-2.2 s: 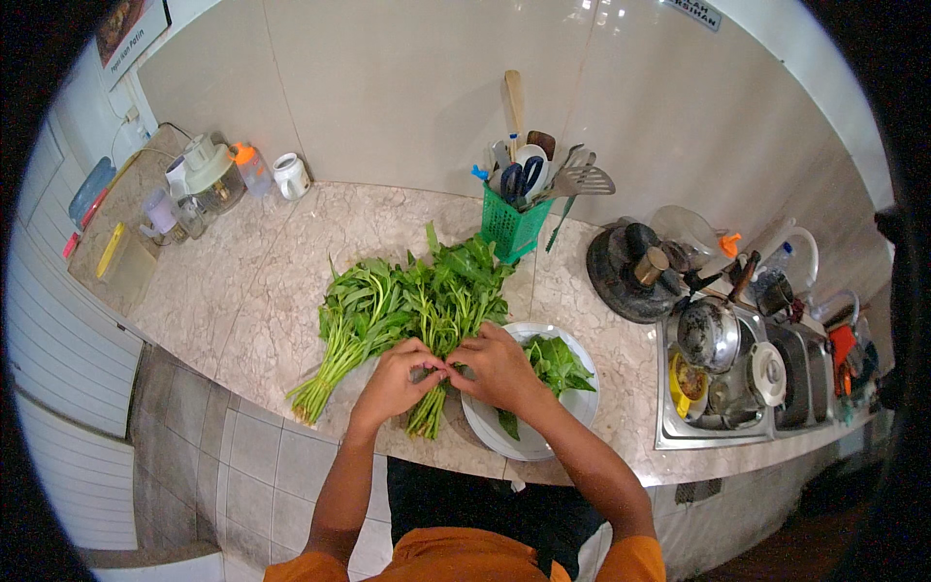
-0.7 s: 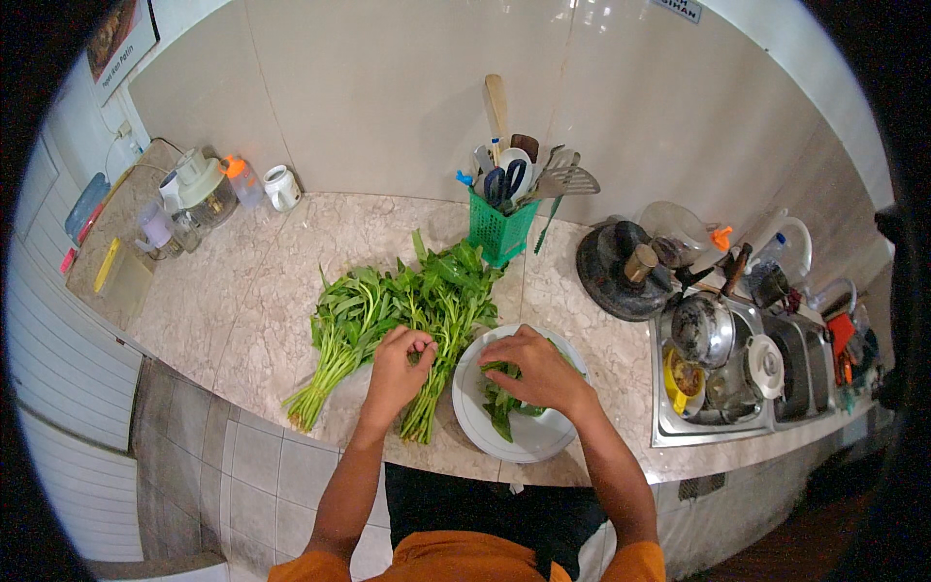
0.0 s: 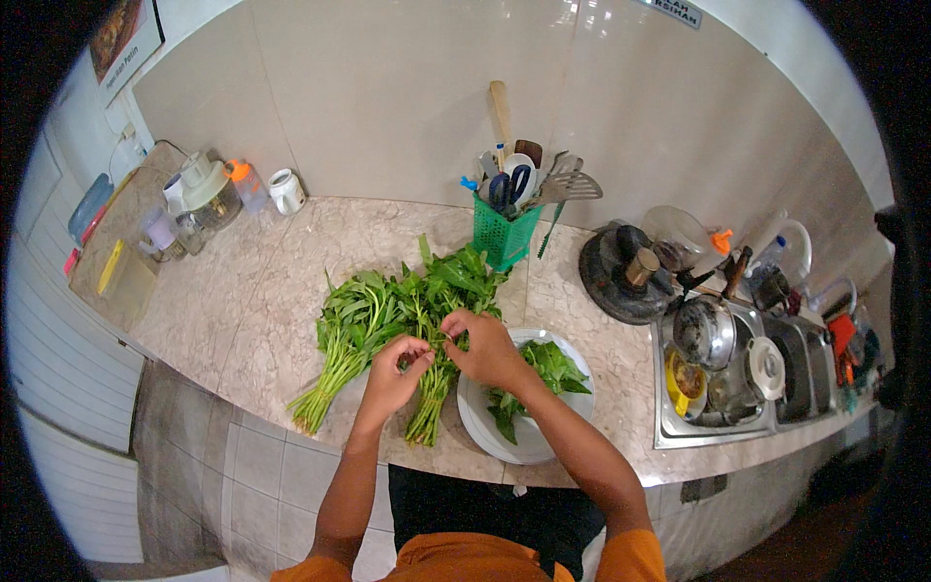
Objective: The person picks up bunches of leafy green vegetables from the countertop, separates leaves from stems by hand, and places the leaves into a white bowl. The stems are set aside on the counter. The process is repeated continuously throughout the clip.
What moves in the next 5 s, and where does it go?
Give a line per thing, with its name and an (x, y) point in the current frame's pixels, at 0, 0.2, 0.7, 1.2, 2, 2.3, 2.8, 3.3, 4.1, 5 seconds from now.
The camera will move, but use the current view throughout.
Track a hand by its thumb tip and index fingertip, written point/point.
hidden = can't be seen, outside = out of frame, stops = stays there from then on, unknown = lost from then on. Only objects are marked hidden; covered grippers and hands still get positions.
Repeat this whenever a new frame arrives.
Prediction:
single green stalk: (436, 349) (437, 350) (443, 354) (438, 347) (428, 345) (429, 343) (439, 341) (448, 336) (464, 335) (460, 336)
left hand: (430, 357)/(426, 353) (432, 360)/(430, 350) (440, 367)/(432, 357) (433, 355)/(428, 350) (425, 352)/(424, 346) (426, 347)/(423, 344) (433, 345)/(429, 340) (445, 347)/(440, 336) (457, 345)/(455, 335) (454, 342)/(454, 336)
right hand: (446, 348)/(444, 327) (447, 347)/(443, 322) (460, 351)/(457, 334) (467, 342)/(468, 330) (477, 332)/(473, 315) (463, 325)/(467, 314) (461, 329)/(471, 327) (455, 330)/(461, 316) (472, 336)/(475, 322) (469, 331)/(471, 316)

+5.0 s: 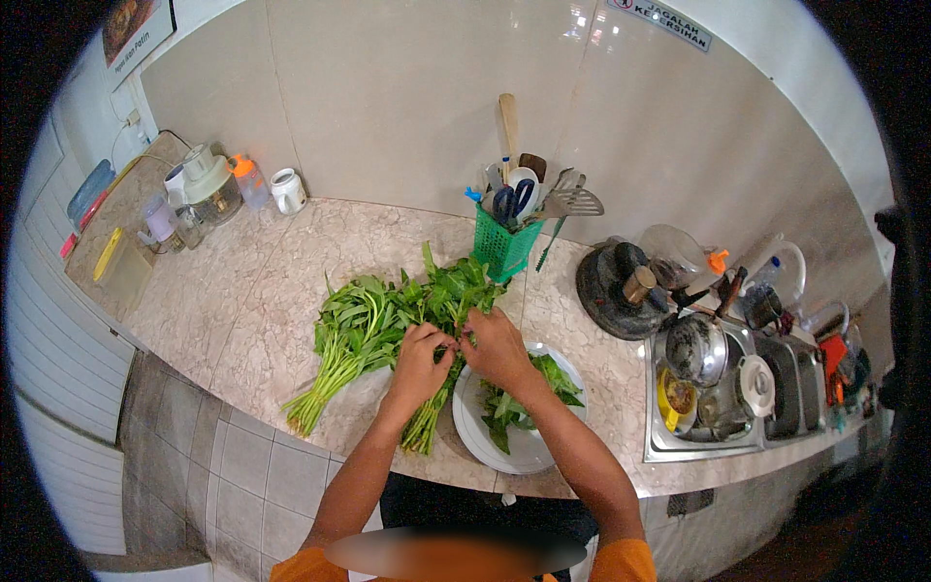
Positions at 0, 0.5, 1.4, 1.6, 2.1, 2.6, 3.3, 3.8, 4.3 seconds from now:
single green stalk: (457, 345) (452, 348) (447, 351) stops
right hand: (466, 341)/(469, 326) (502, 345)/(505, 327) (501, 359)/(491, 343) (459, 356)/(449, 342) (463, 358)/(462, 350) (459, 356)/(462, 351) (489, 331)/(491, 324) (539, 378)/(539, 370) (555, 372)/(559, 359)

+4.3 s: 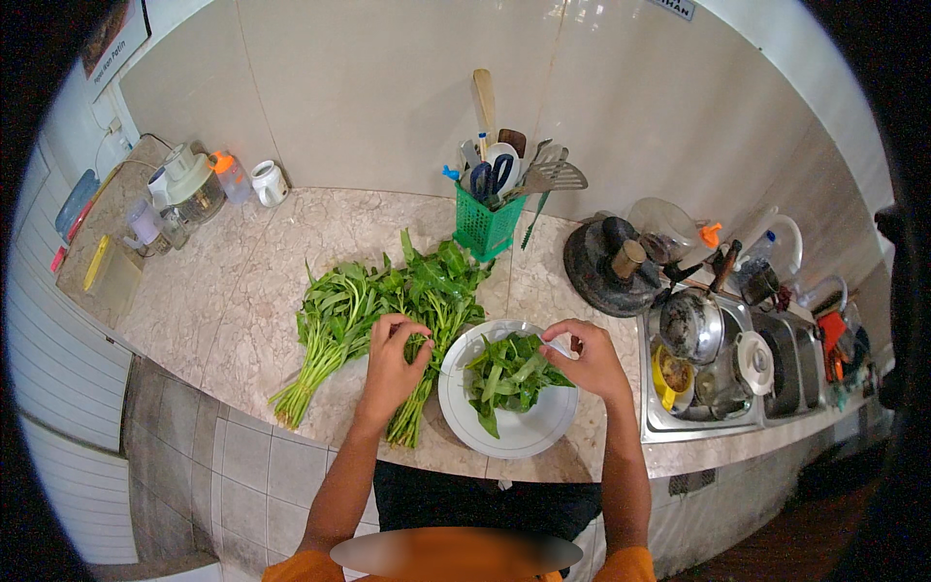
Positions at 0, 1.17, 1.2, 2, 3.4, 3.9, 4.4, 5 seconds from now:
single green stalk: (431, 339) (410, 328) (409, 328) (407, 312) (429, 316) (422, 301) (414, 298) (426, 300)
left hand: (429, 344)/(422, 331) (412, 354)/(403, 342) (413, 355)/(405, 344) (415, 339)/(410, 327) (435, 334)/(425, 321) (425, 327)/(418, 319) (420, 326)/(416, 313) (432, 327)/(424, 317)
right hand: (543, 352)/(547, 338) (443, 322)/(455, 313) (443, 321)/(456, 312) (450, 304)/(456, 297) (473, 305)/(471, 292) (464, 321)/(459, 308) (449, 309)/(446, 290) (485, 280)/(487, 264)

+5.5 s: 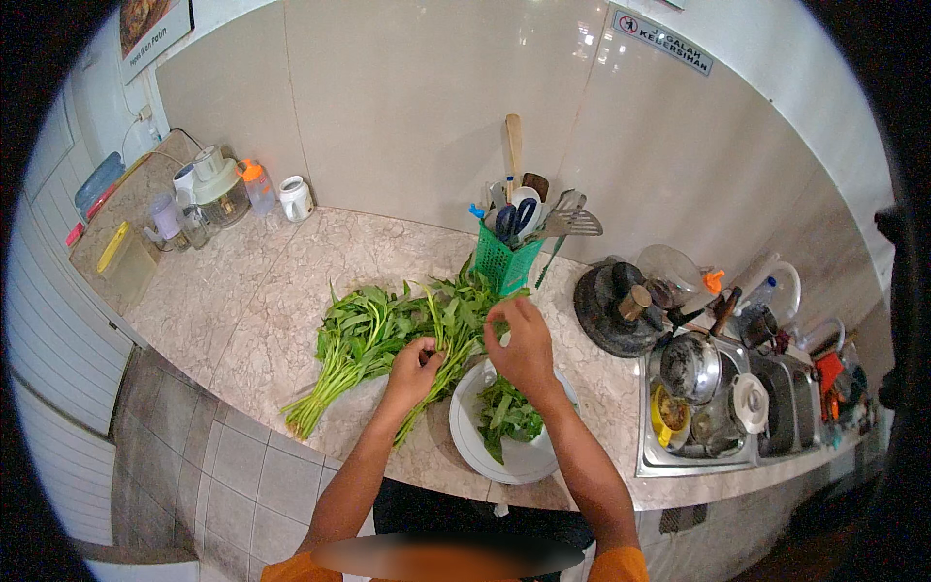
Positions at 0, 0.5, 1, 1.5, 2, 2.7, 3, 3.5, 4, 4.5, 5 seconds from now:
right hand: (492, 327)/(495, 307) (459, 353)/(452, 338) (454, 348)/(457, 340) (445, 353)/(449, 343) (447, 360)/(455, 349) (451, 355)/(467, 324) (460, 362)/(463, 320) (489, 329)/(491, 308) (468, 361)/(456, 348) (459, 359)/(459, 351) (455, 360)/(459, 352)

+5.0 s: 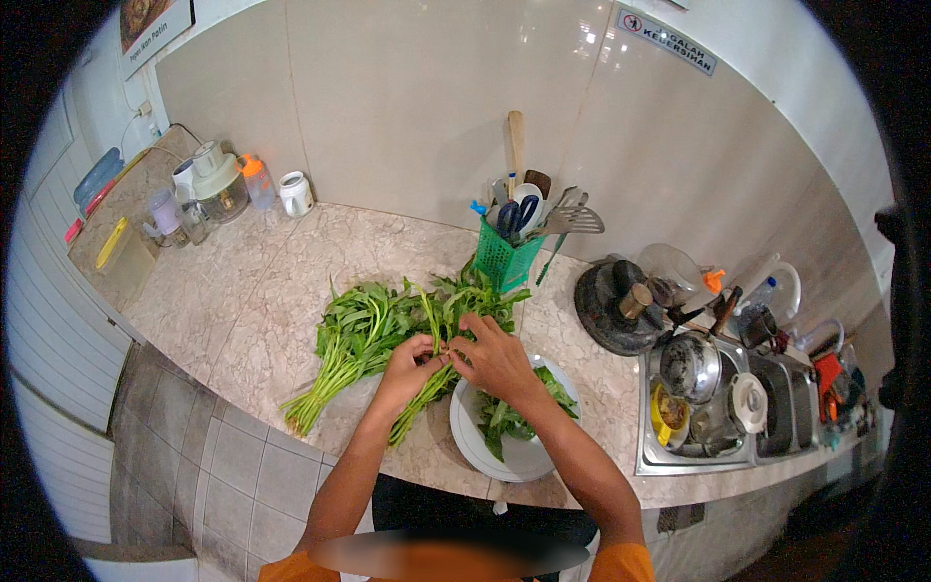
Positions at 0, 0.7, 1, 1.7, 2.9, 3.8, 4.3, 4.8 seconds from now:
left hand: (447, 357)/(445, 348) (445, 357)/(441, 348) (445, 355)/(439, 347) (441, 357)/(430, 332) (434, 351)/(433, 339) (434, 344)/(431, 336) (442, 353)/(448, 345) (443, 357)/(449, 345)
right hand: (455, 357)/(460, 349) (453, 354)/(458, 349) (466, 330)/(469, 323) (542, 381)/(543, 373) (498, 325)/(494, 316) (482, 330)/(479, 308) (491, 343)/(485, 317) (483, 325)/(485, 316)

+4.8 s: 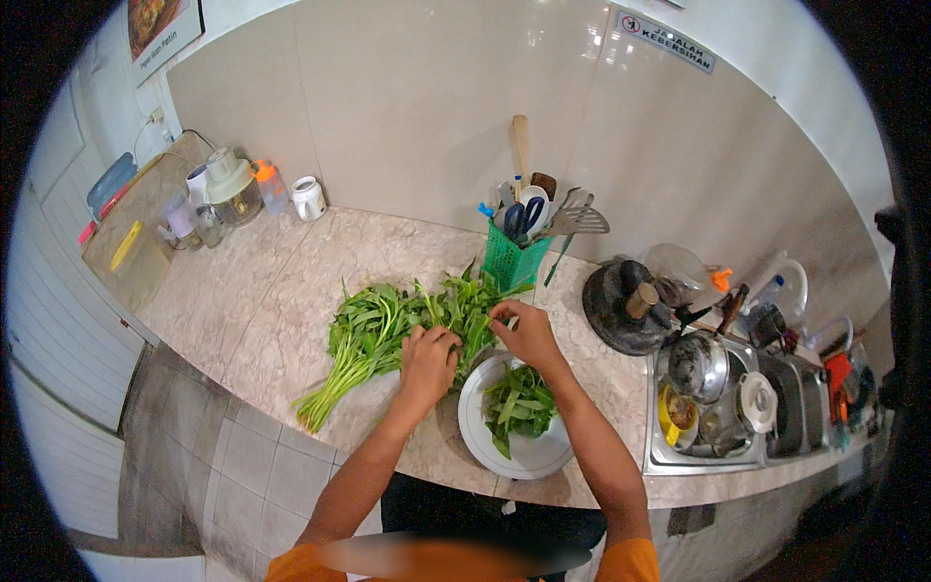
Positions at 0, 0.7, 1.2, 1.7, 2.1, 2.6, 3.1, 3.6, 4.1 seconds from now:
left hand: (453, 356)/(458, 344) (451, 338)/(455, 327) (463, 325)/(460, 322) (467, 336)/(468, 323) (472, 337)/(472, 319) (469, 339)/(474, 323) (464, 340)/(471, 321) (473, 331)/(467, 318) (474, 332)/(468, 317)
right hand: (492, 325)/(494, 316) (487, 317)/(490, 311) (490, 328)/(486, 322) (482, 325)/(488, 315) (484, 332)/(485, 317) (485, 333)/(484, 319) (481, 339)/(476, 324) (484, 328)/(488, 321) (484, 325)/(488, 320)

